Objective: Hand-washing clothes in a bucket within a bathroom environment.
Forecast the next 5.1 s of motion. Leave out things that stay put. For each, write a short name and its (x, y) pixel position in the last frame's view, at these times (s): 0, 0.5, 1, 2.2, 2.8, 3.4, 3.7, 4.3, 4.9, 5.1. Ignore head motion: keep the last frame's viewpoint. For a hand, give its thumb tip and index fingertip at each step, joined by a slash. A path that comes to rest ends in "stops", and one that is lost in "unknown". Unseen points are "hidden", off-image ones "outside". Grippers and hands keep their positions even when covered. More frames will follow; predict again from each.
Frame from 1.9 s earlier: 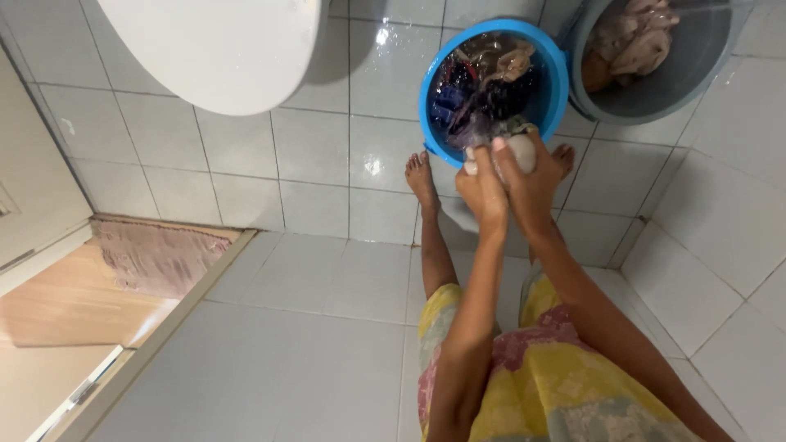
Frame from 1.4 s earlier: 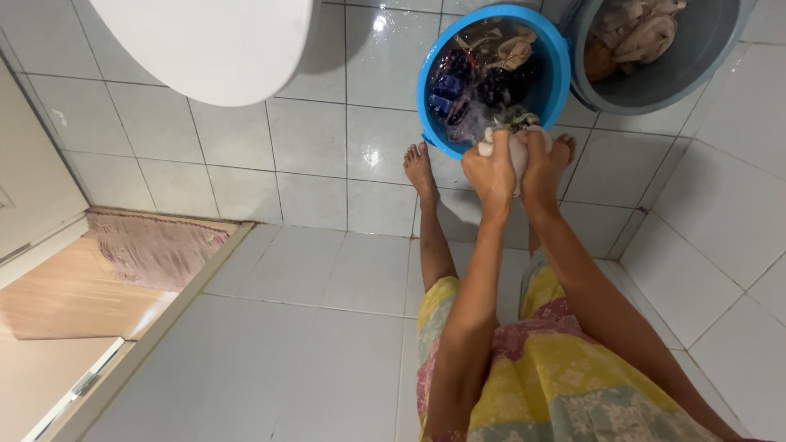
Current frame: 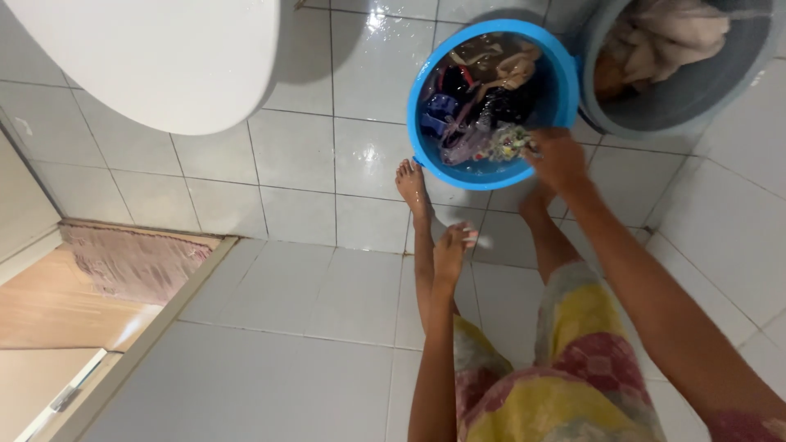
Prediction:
small floral-print garment: (508, 142) (479, 188) (506, 197) (632, 100) (619, 79) stops
black garment: (510, 106) (510, 106) (510, 106) (510, 106) (500, 97) (478, 226) (511, 177) (511, 172) (499, 183) (501, 180)
left hand: (457, 227)/(470, 222) (458, 189)/(468, 186) (485, 170)/(508, 172) (490, 159)/(517, 160) (439, 183)/(458, 177) (475, 179)/(476, 173) (479, 198)/(487, 186) (483, 163)/(484, 176) (490, 159)/(487, 166) (495, 153)/(487, 164)
right hand: (531, 151)/(535, 135) (496, 229)/(496, 215) (503, 158)/(510, 143) (679, 102)/(642, 95) (486, 134)/(507, 116) (491, 282)/(497, 272) (514, 156)/(536, 148) (496, 159)/(500, 151) (504, 154)/(500, 167) (506, 157)/(493, 161)

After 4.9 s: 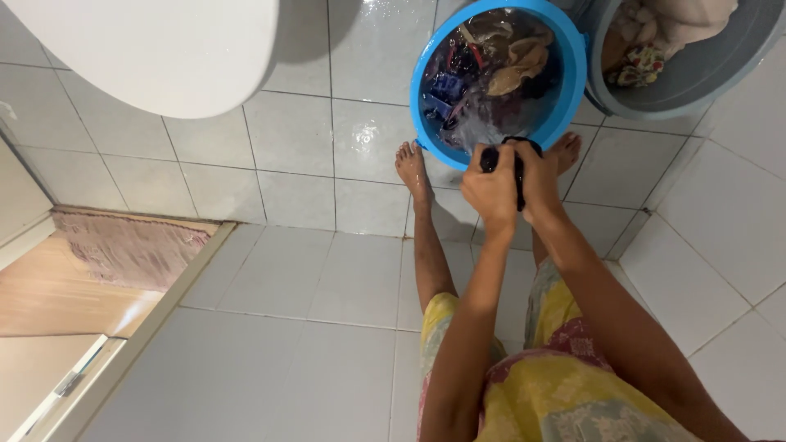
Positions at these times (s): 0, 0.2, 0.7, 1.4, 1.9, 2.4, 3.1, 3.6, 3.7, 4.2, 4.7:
black garment: (513, 166) (515, 162) (519, 156) (577, 134) (678, 25) stops
tan and black clothes bundle: (519, 68) (519, 68) (519, 68) (519, 68) (515, 61) (504, 103) (510, 196) (514, 171) (511, 177) (508, 159) (504, 163)
left hand: (503, 142)/(498, 149) (507, 136)/(498, 147) (503, 135)/(510, 153) (561, 119)/(539, 108) (471, 166)/(480, 162) (450, 168)/(461, 164) (497, 154)/(489, 152) (494, 143)/(506, 148) (490, 143)/(500, 150) (496, 133)/(512, 142) (486, 139)/(480, 140)
right hand: (515, 137)/(510, 151) (518, 140)/(504, 144) (522, 131)/(527, 141) (605, 113)/(576, 117) (541, 87)/(547, 57) (519, 148)/(521, 126) (504, 217)/(513, 219) (511, 129)/(512, 114) (506, 135)/(502, 141) (515, 138)/(516, 149) (520, 139)/(516, 140)

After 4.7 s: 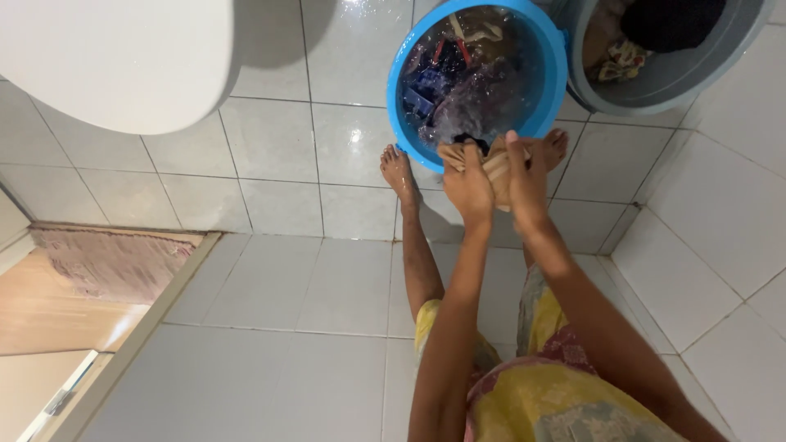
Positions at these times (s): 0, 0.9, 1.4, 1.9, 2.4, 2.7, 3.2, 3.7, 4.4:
tan and black clothes bundle: (491, 169) (507, 157) (537, 170) (567, 107) (602, 34) outside stops
mauve and grey clothes bundle: (467, 104) (467, 104) (467, 104) (467, 104) (441, 122) (446, 156) (471, 232) (494, 221) (533, 389)
left hand: (474, 143)/(469, 143) (518, 155)/(510, 148) (556, 162)/(540, 135) (499, 181)/(497, 176) (428, 176)/(434, 174) (432, 155)/(427, 158) (460, 134)/(461, 134) (430, 170)/(413, 156) (476, 301)/(491, 274)
right hand: (509, 142)/(505, 143) (533, 143)/(512, 142) (548, 148)/(528, 149) (594, 95)/(587, 93) (454, 154)/(466, 125) (460, 214)/(467, 190) (481, 288)/(475, 245) (464, 207)/(501, 157) (496, 140)/(477, 137)

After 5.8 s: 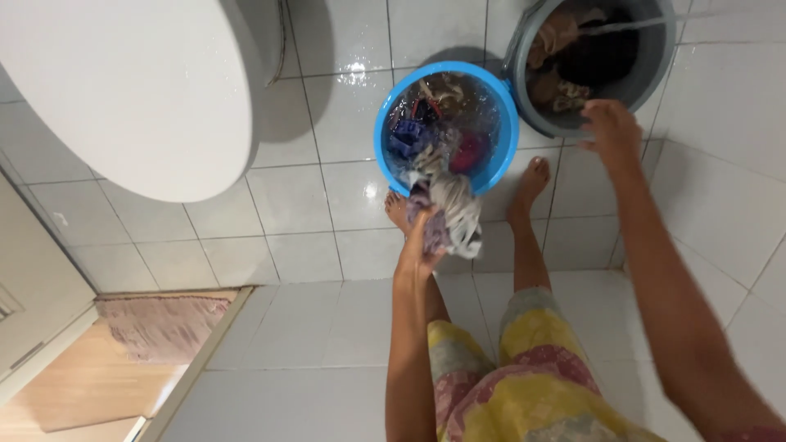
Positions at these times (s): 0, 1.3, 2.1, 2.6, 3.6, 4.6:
mauve and grey clothes bundle: (445, 215) (448, 214) (449, 203) (464, 209) (532, 170) (567, 83)
left hand: (430, 213)/(430, 213) (432, 217)/(440, 213) (464, 212)/(440, 209) (480, 226)/(445, 200) (556, 202)/(512, 156) (419, 231)/(422, 232)
right hand: (592, 107)/(588, 105) (553, 132)/(562, 111) (465, 188)/(466, 187) (466, 183)/(459, 188) (539, 150)/(528, 158) (443, 150)/(459, 128)

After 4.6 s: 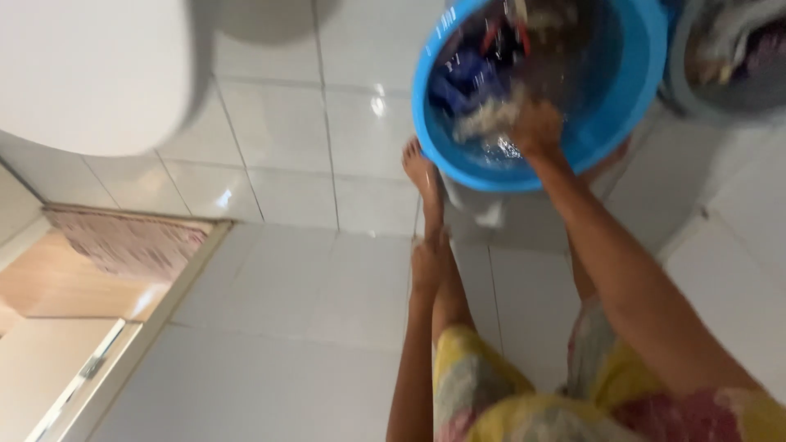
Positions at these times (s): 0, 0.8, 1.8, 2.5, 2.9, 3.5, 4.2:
cream and red clothes bundle: (497, 117) (514, 275) (522, 207) (710, 160) (699, 72) stops
navy and olive clothes bundle: (467, 81) (467, 81) (467, 81) (467, 81) (467, 81) (461, 114) (486, 315)
left hand: (444, 235)/(447, 233) (489, 208)/(511, 213) (538, 208)/(516, 212) (782, 248)/(757, 183) (526, 228)/(521, 226) (446, 226)/(447, 216) (467, 184)/(471, 186)
right hand: (489, 126)/(516, 97) (548, 308)/(552, 257) (548, 179)/(532, 186) (731, 154)/(660, 152) (661, 130)/(666, 126) (477, 131)/(506, 84) (513, 400)/(495, 373)

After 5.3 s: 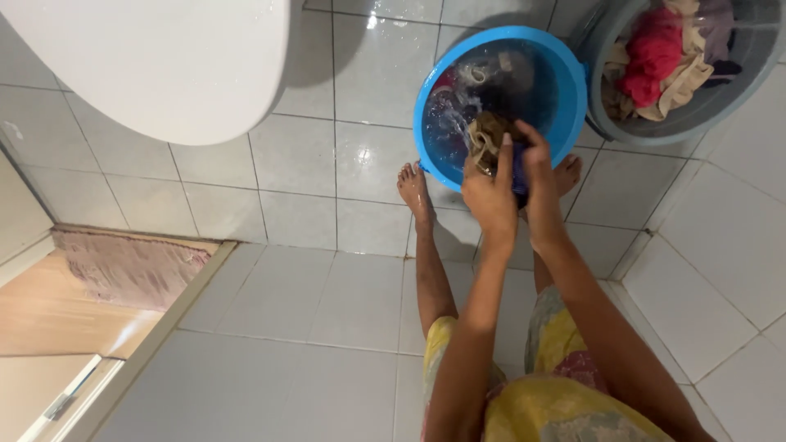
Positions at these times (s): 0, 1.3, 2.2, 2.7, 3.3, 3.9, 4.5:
cream and red clothes bundle: (660, 61) (660, 61) (662, 78) (650, 78) (634, 78) stops
navy and olive clothes bundle: (501, 153) (594, 135) hidden hidden hidden (626, 30) (626, 30)
black, red and beige clothes bundle: (491, 80) (491, 80) (491, 80) (491, 80) (501, 99) (481, 165) (507, 182)
left hand: (506, 140)/(496, 145) (594, 208)/(561, 165) (474, 183)/(478, 175) (474, 152)/(479, 144) (448, 163)/(454, 154) (450, 145)/(449, 151) (493, 165)/(503, 170)
right hand: (542, 144)/(513, 128) (633, 116)/(600, 114) (600, 93)/(613, 61) unknown

